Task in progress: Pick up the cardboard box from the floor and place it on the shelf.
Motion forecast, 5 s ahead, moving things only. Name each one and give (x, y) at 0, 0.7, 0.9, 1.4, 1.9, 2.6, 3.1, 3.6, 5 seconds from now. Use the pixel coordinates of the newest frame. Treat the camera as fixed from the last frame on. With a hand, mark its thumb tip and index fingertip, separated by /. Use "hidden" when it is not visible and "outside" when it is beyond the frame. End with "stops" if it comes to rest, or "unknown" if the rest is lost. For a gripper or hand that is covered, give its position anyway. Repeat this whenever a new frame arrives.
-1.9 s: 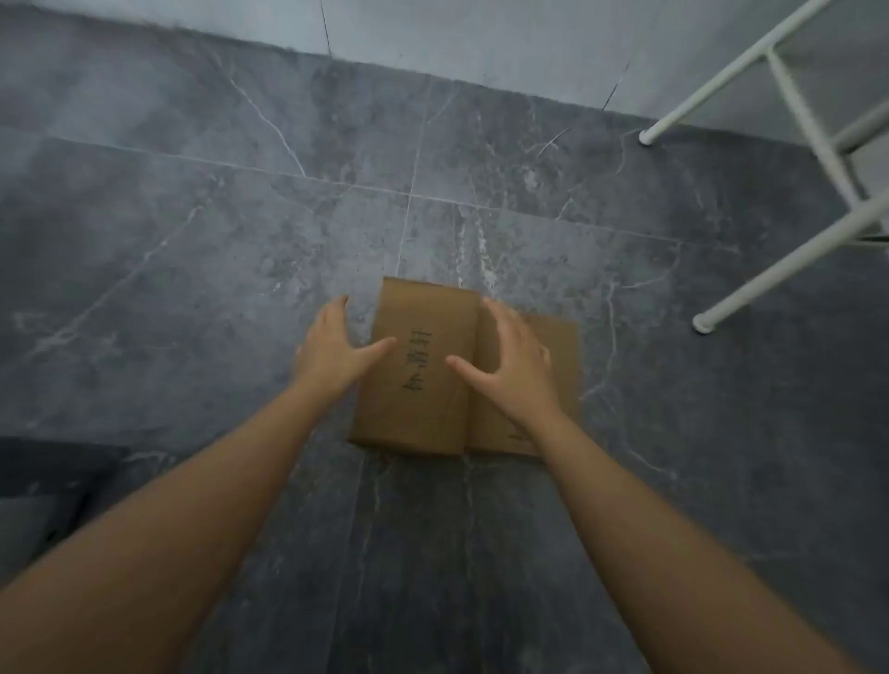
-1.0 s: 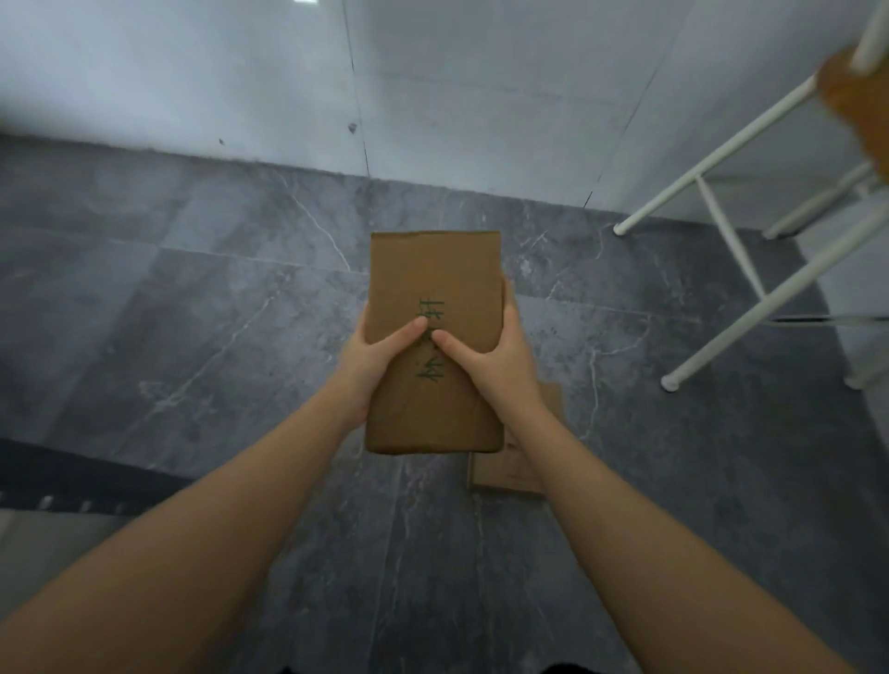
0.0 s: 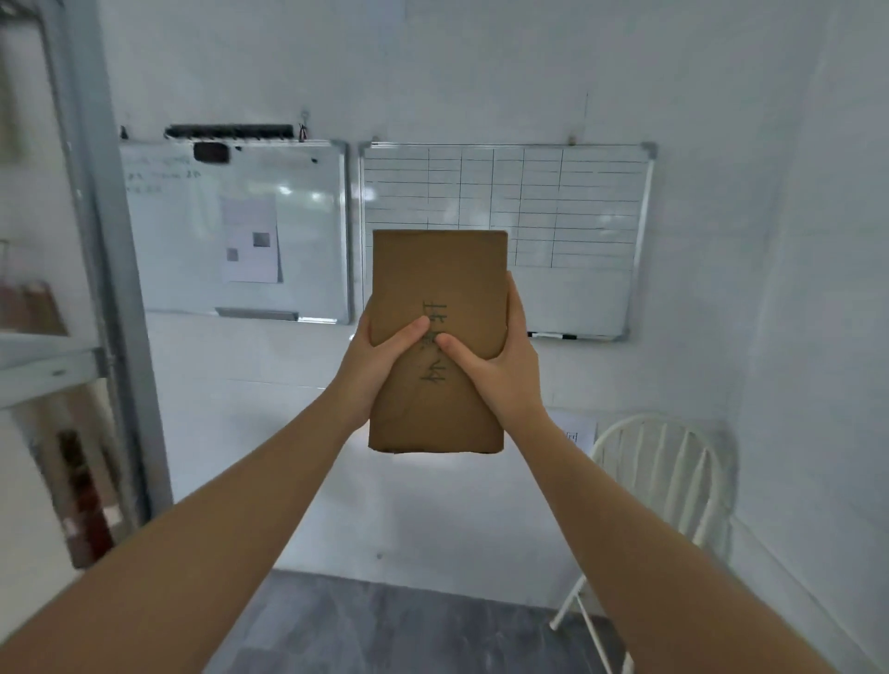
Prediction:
tall cardboard box with handwriting and shipping label: (438, 341) (446, 268) (395, 260) (402, 236) (439, 266) (451, 251) (450, 248) (463, 211) (424, 250)
left hand: (426, 318)/(402, 294) (451, 227)/(398, 209) (404, 225)/(359, 218) (369, 189)/(320, 118) (471, 226)/(359, 173) (421, 218)/(386, 183) (460, 230)/(377, 196) (415, 172)/(343, 123) (368, 206)/(389, 192)
right hand: (439, 334)/(506, 271) (453, 259)/(554, 159) (513, 204)/(516, 166) (494, 217)/(568, 214) (527, 212)/(523, 240) (575, 242)/(577, 195) (577, 244)/(565, 195) (552, 249)/(588, 239) (507, 228)/(523, 191)

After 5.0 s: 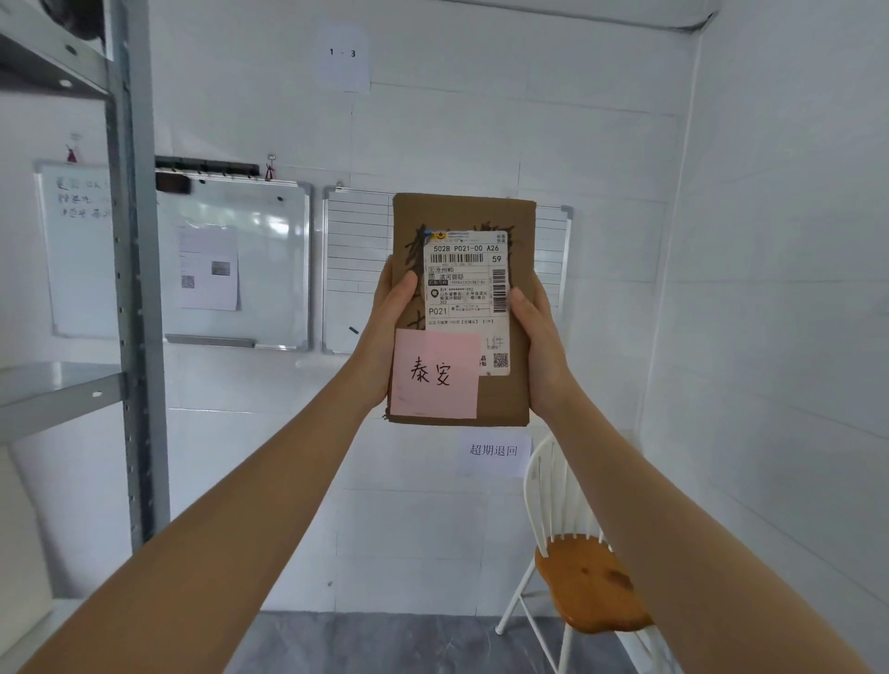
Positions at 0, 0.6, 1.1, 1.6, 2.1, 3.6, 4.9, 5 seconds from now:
tall cardboard box with handwriting and shipping label: (461, 310) (410, 313) (32, 382) hidden hidden hidden hidden hidden
left hand: (416, 279)/(418, 265) (365, 273)/(367, 267) outside unknown
right hand: (503, 297)/(504, 270) (459, 296)/(453, 270) (157, 334)/(127, 290) unknown

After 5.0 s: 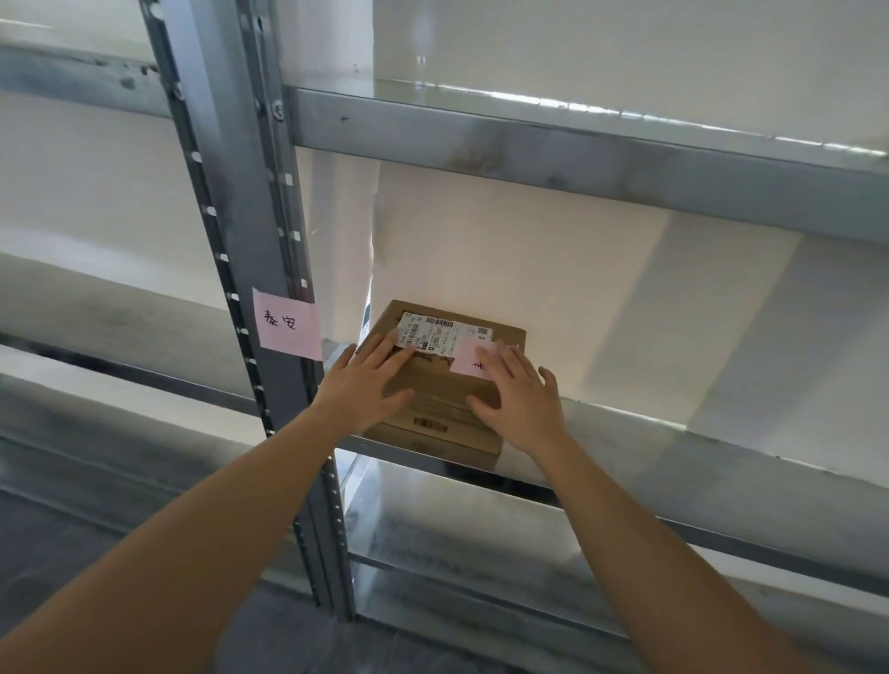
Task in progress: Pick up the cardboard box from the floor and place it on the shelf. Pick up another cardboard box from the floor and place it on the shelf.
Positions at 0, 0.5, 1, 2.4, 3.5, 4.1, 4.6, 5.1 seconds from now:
left hand: (412, 386)/(410, 334) (581, 311)/(550, 240) outside unknown
right hand: (468, 392)/(480, 342) (656, 319)/(710, 237) unknown

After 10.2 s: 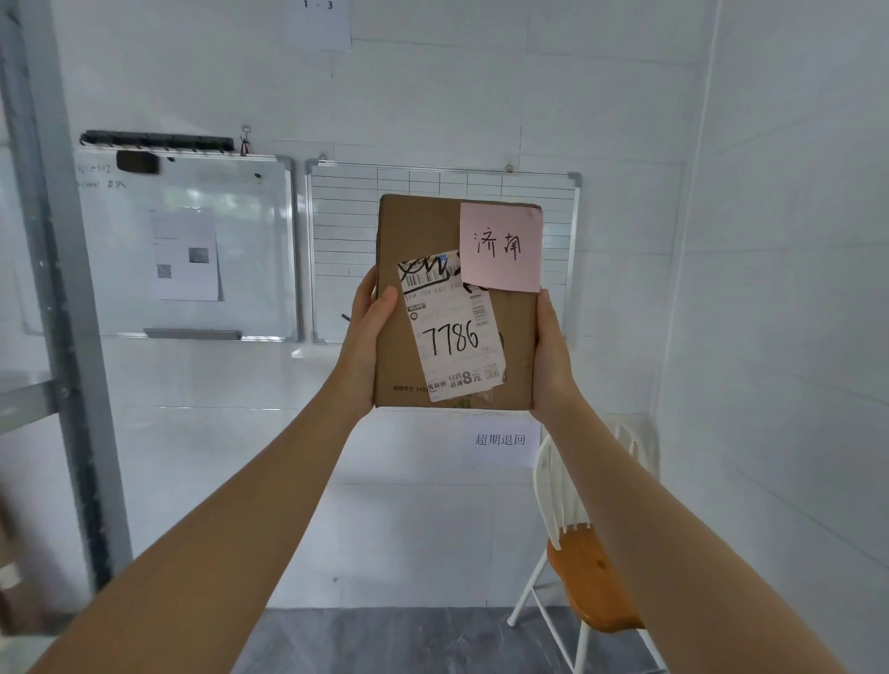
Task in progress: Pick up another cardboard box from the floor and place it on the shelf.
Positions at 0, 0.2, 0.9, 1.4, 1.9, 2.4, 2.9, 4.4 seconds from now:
flat cardboard box with black diamond logo: (457, 303) (438, 312) (255, 340) hidden hidden hidden hidden hidden
left hand: (394, 290)/(391, 271) (377, 298)/(375, 280) (167, 335)/(132, 302) unknown
right hand: (535, 292)/(497, 286) (515, 298)/(483, 289) (320, 341)/(304, 297) unknown

